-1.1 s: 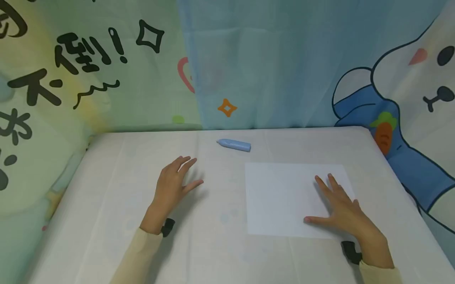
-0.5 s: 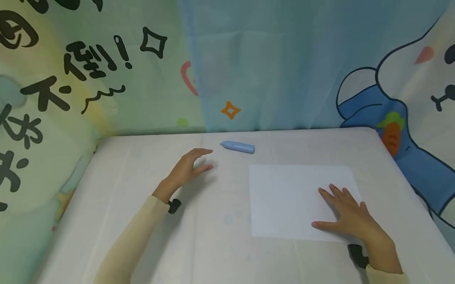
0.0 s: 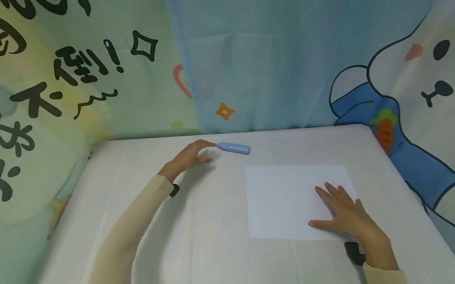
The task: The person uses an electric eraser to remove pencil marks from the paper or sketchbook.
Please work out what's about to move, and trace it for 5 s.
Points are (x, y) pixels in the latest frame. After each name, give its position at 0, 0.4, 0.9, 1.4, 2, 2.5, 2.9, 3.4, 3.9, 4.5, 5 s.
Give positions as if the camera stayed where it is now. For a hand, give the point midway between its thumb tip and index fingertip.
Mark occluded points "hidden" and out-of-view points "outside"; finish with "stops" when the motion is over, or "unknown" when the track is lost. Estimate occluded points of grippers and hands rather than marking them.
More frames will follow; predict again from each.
left hand: (229, 151) (234, 146) (241, 143) (247, 144) (246, 150) (246, 153) (249, 149) (255, 148) (257, 154) stops

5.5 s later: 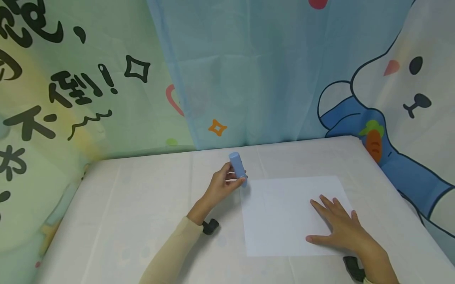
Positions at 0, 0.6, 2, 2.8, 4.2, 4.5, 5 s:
light blue electric eraser: (239, 167) (242, 170) (248, 172) stops
left hand: (256, 170) (260, 172) (266, 170) stops

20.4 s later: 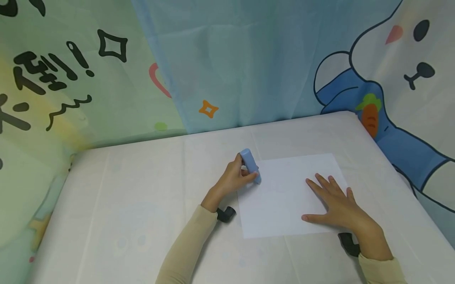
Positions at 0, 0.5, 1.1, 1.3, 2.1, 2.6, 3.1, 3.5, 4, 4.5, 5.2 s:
light blue electric eraser: (251, 165) (251, 166) (252, 167) (252, 167) (253, 167) (254, 168) (253, 169) (255, 170) (256, 172) stops
left hand: (266, 165) (267, 166) (267, 167) (267, 168) (268, 169) (269, 170) (269, 170) (270, 170) (271, 172) stops

